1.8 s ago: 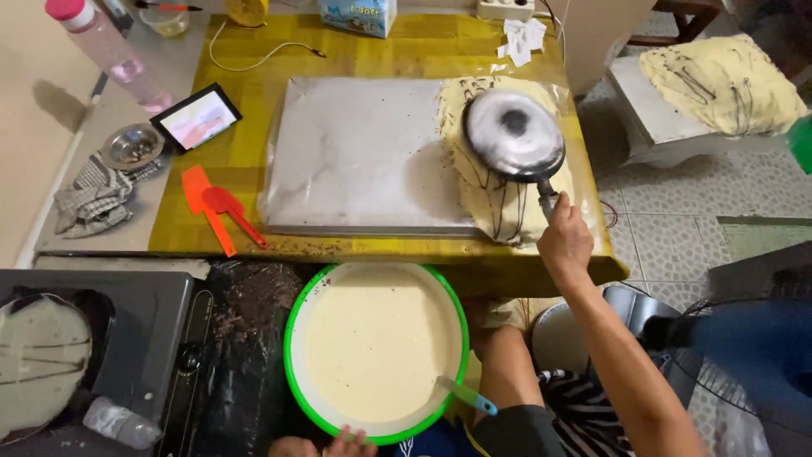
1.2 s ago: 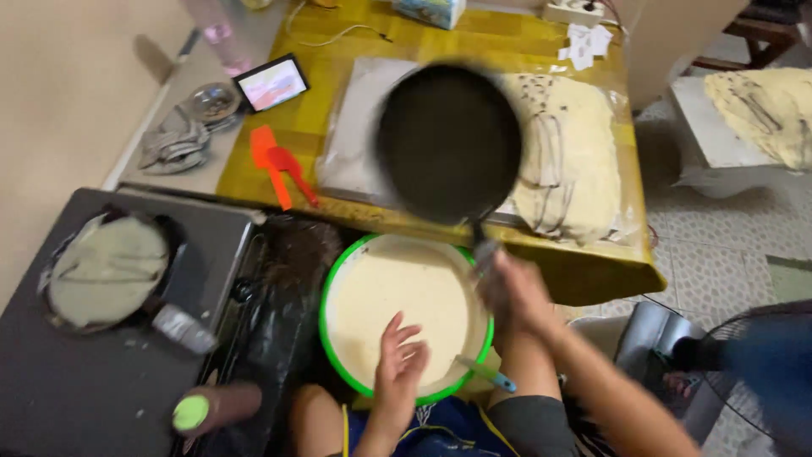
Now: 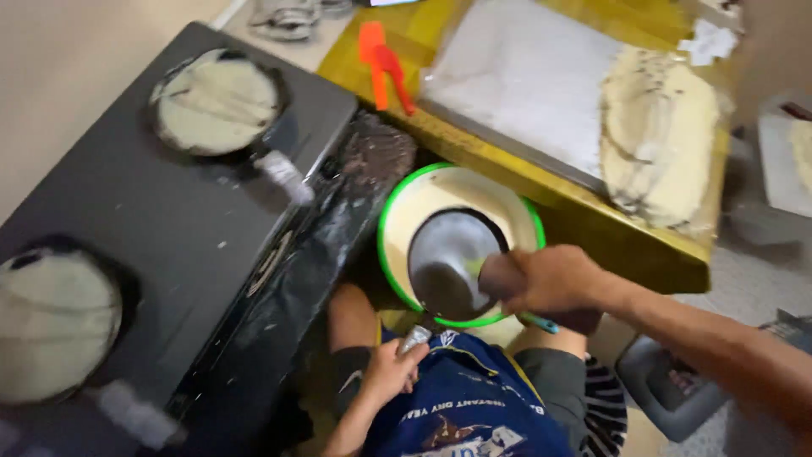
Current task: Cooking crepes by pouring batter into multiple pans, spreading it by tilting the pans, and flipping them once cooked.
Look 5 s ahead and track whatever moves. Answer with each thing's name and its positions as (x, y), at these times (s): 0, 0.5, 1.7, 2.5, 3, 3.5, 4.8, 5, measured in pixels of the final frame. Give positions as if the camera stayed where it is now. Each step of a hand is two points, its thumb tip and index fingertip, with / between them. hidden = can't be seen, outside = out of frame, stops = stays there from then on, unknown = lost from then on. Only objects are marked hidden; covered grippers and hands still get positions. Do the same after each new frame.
black frying pan with wrapped handle: (457, 264) (488, 256) (411, 213) (440, 227) (424, 208) (438, 213) (504, 249) (502, 247)
chocolate squeeze bottle with green cap: (520, 282) (564, 258) (291, 262) stops
ladle with green handle: (533, 320) (533, 320) (506, 304) (537, 263) (508, 224) (516, 227) (530, 232) (528, 235)
left hand: (423, 345)/(413, 363) (450, 336)/(440, 352) (383, 317)/(363, 330) (405, 285)/(379, 299) (398, 264)/(391, 288) (433, 307)/(434, 322) (450, 329)/(446, 345) (445, 325)/(441, 340)
right hand: (503, 307)/(522, 266) (552, 291)/(576, 269) (513, 308)/(512, 300) (608, 298)/(601, 280) (579, 281)/(571, 248) (623, 276)/(586, 253) (587, 293)/(588, 260) (583, 291)/(585, 261)

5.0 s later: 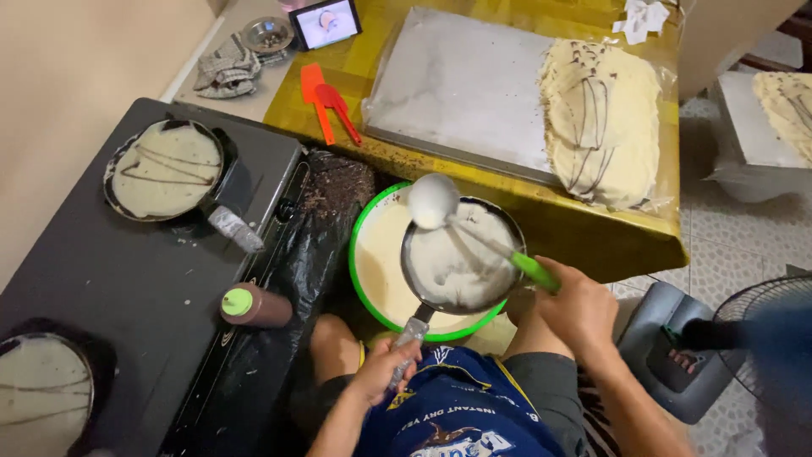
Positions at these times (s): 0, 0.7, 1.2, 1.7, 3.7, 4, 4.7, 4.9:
black frying pan with wrapped handle: (462, 256) (401, 248) (422, 264) (436, 262) hidden hidden (29, 417) (29, 417)
black frying pan with wrapped handle: (33, 397) (33, 397) (33, 397) (33, 397) (602, 106) (542, 72) (192, 341) (179, 354)
chocolate squeeze bottle with green cap: (256, 306) (256, 306) (256, 306) (256, 306) (256, 306) (256, 306) (264, 294) (266, 291)
ladle with green handle: (485, 240) (484, 306) (486, 318) (494, 331) stops
left hand: (416, 342)/(416, 358) (360, 335)/(337, 330) (363, 329)/(362, 337) (409, 334)/(408, 343) unknown
right hand: (540, 288)/(539, 257) (524, 332)/(510, 314) (506, 332)/(498, 321) (307, 406)/(298, 385) (629, 201)/(645, 161) (563, 190)/(574, 174) (264, 338)/(269, 277) (260, 317)/(269, 279)

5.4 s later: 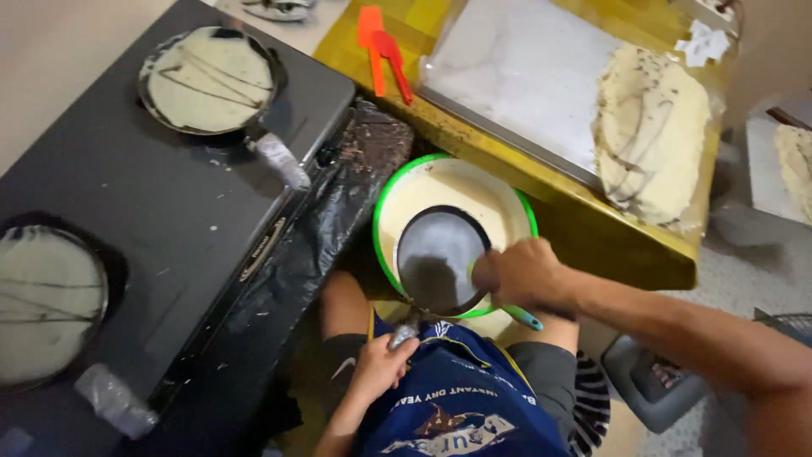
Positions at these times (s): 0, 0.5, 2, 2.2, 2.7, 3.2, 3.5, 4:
black frying pan with wrapped handle: (444, 260) (465, 259) (420, 211) (426, 213) (438, 208) (431, 210) (464, 205) (475, 253)
chocolate squeeze bottle with green cap: (514, 279) (548, 303) (283, 252) stops
ladle with green handle: (515, 312) (515, 312) (547, 257) (552, 257) (515, 233) (516, 221) (509, 248) (514, 249)
left hand: (413, 342)/(403, 360) (432, 336)/(421, 355) (383, 293)/(358, 303) (388, 281)/(361, 290) (404, 268)/(394, 289) (417, 298)/(422, 316) (446, 287)/(445, 309) (438, 297)/(422, 314)
right hand: (497, 293)/(499, 270) (524, 309)/(541, 281) (578, 279)/(575, 277) (599, 287)/(607, 281) (562, 290)/(565, 260) (572, 274)/(567, 248) (562, 303)/(562, 271) (546, 294)/(545, 277)

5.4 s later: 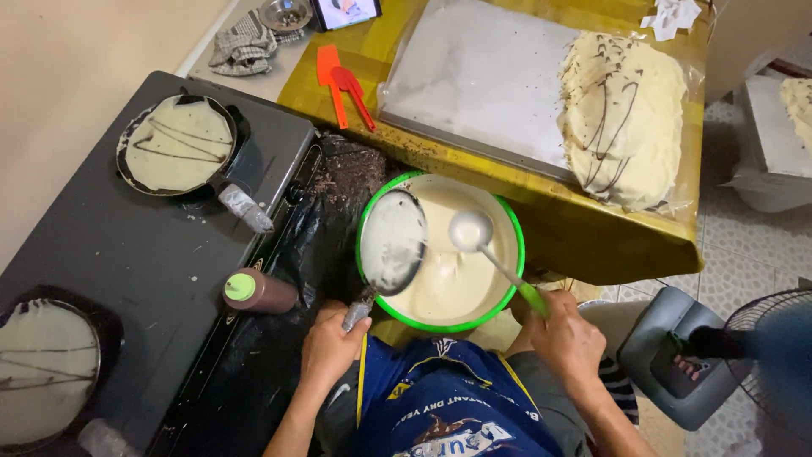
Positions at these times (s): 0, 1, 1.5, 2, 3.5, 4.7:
black frying pan with wrapped handle: (392, 242) (425, 238) (436, 249) (398, 244) (178, 145) (178, 145)
black frying pan with wrapped handle: (176, 145) (176, 145) (176, 145) (174, 143) (630, 109) (203, 311)
chocolate squeeze bottle with green cap: (260, 292) (260, 292) (260, 292) (260, 292) (260, 292) (327, 273)
ladle with green handle: (500, 265) (494, 306) (496, 314) hidden (499, 318) (499, 318)
left hand: (367, 321)/(353, 333) (369, 322)/(349, 332) (379, 311)/(374, 321) (398, 321)/(397, 345) (320, 300)/(366, 298) (275, 418)/(273, 429)
right hand: (531, 314)/(539, 296) (508, 350)/(508, 310) (505, 338)/(503, 327) (248, 199)/(260, 208) (652, 205)/(664, 175) (307, 292)/(324, 245)

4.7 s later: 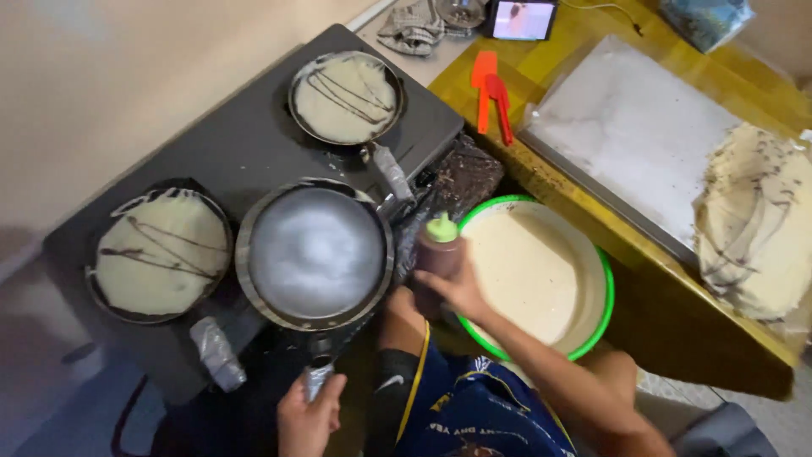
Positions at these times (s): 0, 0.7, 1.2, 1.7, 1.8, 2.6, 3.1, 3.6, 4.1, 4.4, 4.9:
black frying pan with wrapped handle: (315, 254) (548, 304) (345, 212) (440, 241) (486, 261) (531, 266) (506, 238) (527, 245) (551, 298) (569, 301) (599, 303)
chocolate squeeze bottle with green cap: (438, 263) (617, 325) (497, 249) (378, 251) stops
ladle with green handle: (572, 367) (572, 367) (572, 367) (572, 367) (559, 359) (634, 321) (640, 271) (677, 300) (628, 301) (629, 307) (735, 298)
left hand: (341, 377)/(335, 386) (491, 378)/(476, 388) (366, 351)/(359, 355) (413, 375)/(403, 378) (440, 361)/(419, 369) (479, 306)/(456, 318) (459, 289)/(450, 311) (497, 343)/(490, 362) (501, 319)/(485, 335) (506, 341)/(480, 346) (519, 377)/(508, 388)
right hand: (417, 274)/(442, 235) (611, 350)/(612, 307) (472, 267)/(494, 227) (495, 333)/(498, 324) (555, 364)/(552, 364) (674, 378)/(665, 349) (665, 339)/(659, 308) (724, 374)/(690, 347) (648, 369)/(646, 337) (638, 374)/(638, 350) (742, 387)/(726, 347)

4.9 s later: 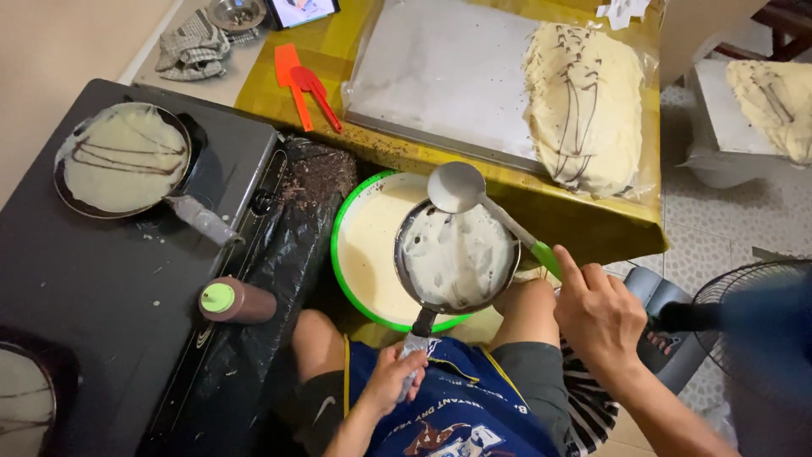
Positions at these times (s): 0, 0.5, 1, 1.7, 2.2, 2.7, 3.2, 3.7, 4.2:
black frying pan with wrapped handle: (18, 404) (18, 404) (18, 404) (18, 404) (18, 404) (18, 404) (18, 404) (18, 404) (1, 397)
black frying pan with wrapped handle: (457, 253) (458, 251) (452, 252) (432, 263) (421, 261) (421, 257) (406, 245) (385, 250) (355, 245)
ladle with green handle: (502, 220) (475, 237) (509, 221) (523, 218) (484, 235) (477, 233) (465, 307) (435, 333) (435, 333)
left hand: (425, 350)/(422, 364) (425, 353)/(416, 362) (415, 353)/(406, 363) (389, 349)/(381, 360) (381, 354)/(369, 365) (378, 347)/(371, 362) (367, 335)/(359, 344) (382, 335)/(370, 342) (363, 376)/(358, 376)
right hand: (583, 275)/(558, 248) (572, 276)/(543, 254) (588, 273)/(563, 253) (588, 282)/(568, 252) (547, 297)/(539, 271) (529, 293)/(529, 266) (525, 325)/(517, 303) unknown

